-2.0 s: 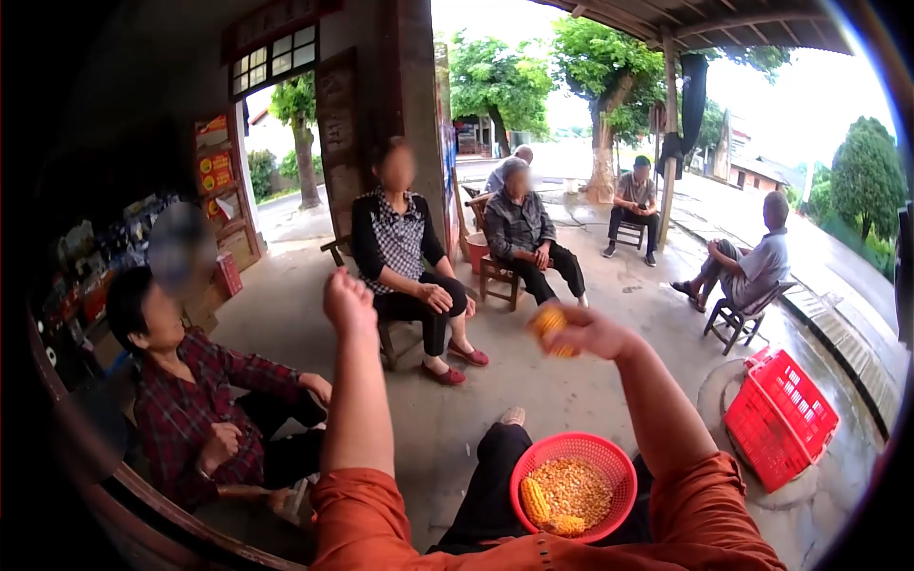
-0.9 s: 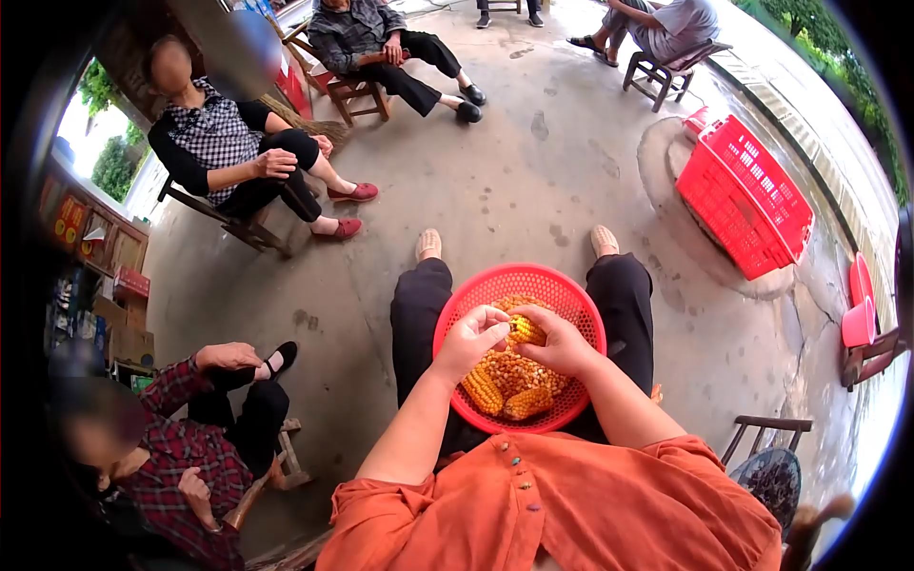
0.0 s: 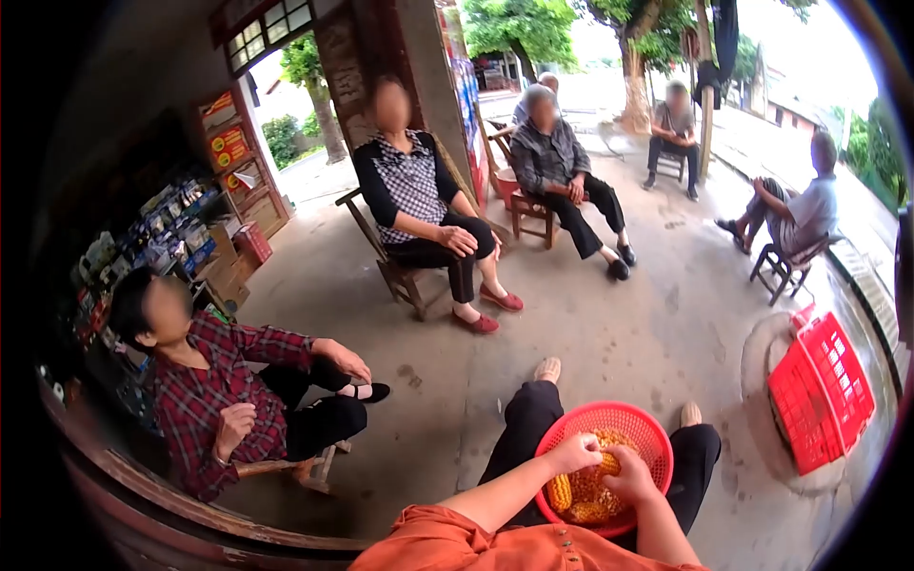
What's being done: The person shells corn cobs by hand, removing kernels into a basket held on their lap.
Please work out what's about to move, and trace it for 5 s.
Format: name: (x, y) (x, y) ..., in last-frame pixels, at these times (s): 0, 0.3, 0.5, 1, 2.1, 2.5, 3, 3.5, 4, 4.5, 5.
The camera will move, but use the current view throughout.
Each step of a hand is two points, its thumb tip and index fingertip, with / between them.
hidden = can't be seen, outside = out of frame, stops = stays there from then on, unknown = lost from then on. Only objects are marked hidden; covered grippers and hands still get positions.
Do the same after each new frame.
partly shelled corn cob: (607, 464) (607, 465) (603, 461) (609, 465) (618, 459) (622, 458) (620, 459) (633, 468) (627, 466) (612, 463) (616, 446)
left hand: (601, 456)/(596, 455) (600, 457)/(594, 456) (598, 456)/(593, 454) (601, 460)/(599, 451) (441, 396)/(448, 397) (497, 393)/(504, 397) (516, 395)/(544, 411) (447, 543)/(450, 567) (454, 496)/(454, 506) (612, 462)/(611, 448) (614, 440)/(615, 445)
right hand: (606, 477)/(608, 451) (602, 479)/(603, 454) (601, 478)/(601, 454) (599, 478)/(605, 454) (605, 467)/(625, 447) (608, 465)/(628, 446) (604, 471)/(620, 449) (621, 476)/(632, 455) (616, 474)/(624, 457) (601, 477)/(611, 449) (622, 441)/(621, 441)

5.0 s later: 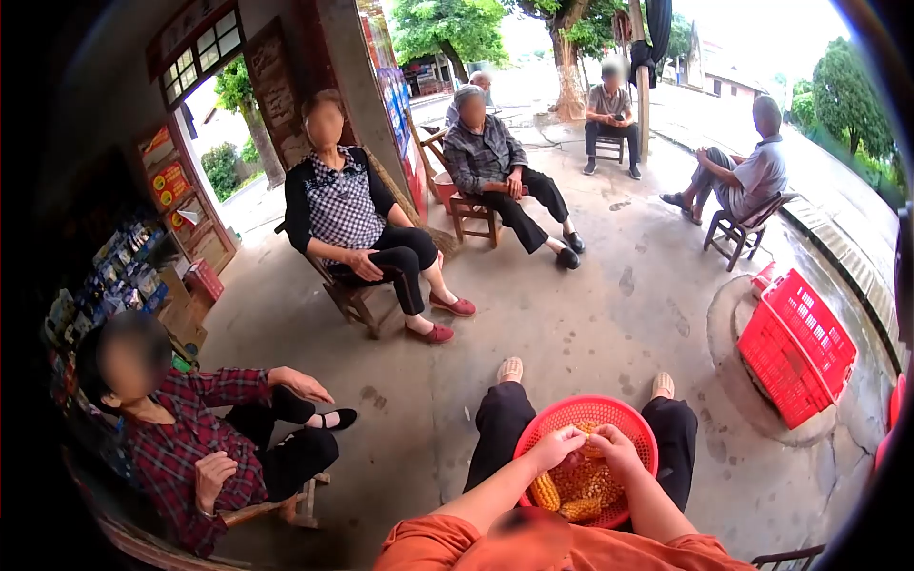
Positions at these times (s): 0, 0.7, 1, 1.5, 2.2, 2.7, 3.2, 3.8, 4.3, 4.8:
left hand: (585, 436)/(587, 440) (581, 442)/(587, 441) (578, 447)/(585, 443) (579, 447)/(584, 442) (579, 445)/(587, 441) (577, 447)/(584, 442) (573, 441)/(581, 436) (580, 441)/(585, 435) (570, 431)/(574, 427) (577, 445)/(580, 434)
right hand: (593, 436)/(593, 435) (597, 435)/(595, 437) (595, 437)/(593, 440) (590, 436)/(593, 439) (596, 435)/(594, 438) (589, 437)/(591, 439) (590, 436)/(591, 437) (598, 432)/(598, 434) (580, 455)/(583, 438) (582, 457)/(585, 432)

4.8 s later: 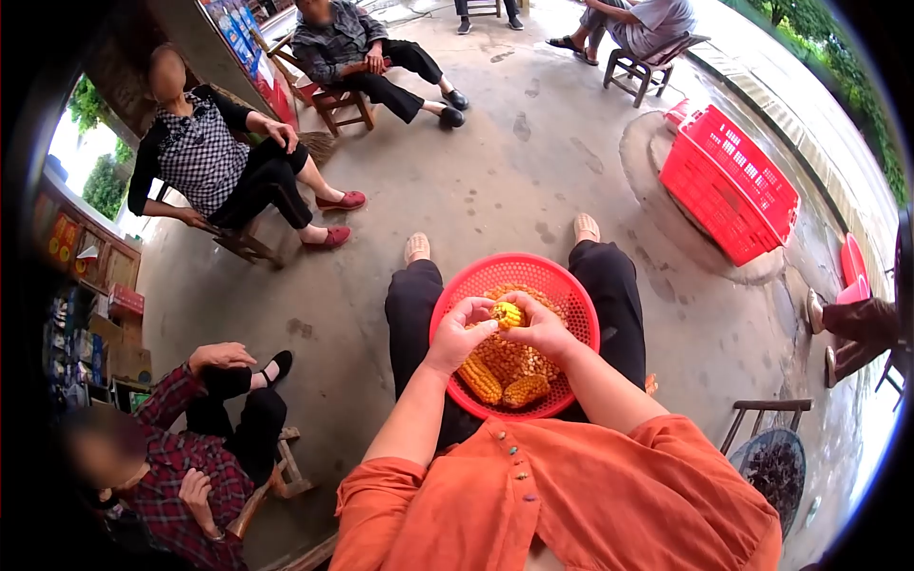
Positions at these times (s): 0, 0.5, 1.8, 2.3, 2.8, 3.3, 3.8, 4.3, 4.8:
partly shelled corn cob: (507, 315) (504, 325) (501, 328) (496, 333) (496, 333) (502, 325) (503, 331) stops
right hand: (504, 335)/(500, 304) (504, 336)/(502, 307) (509, 337)/(501, 311) (505, 343)/(494, 319) (509, 343)/(492, 323) (513, 335)/(503, 309) (502, 345)/(496, 316) stops

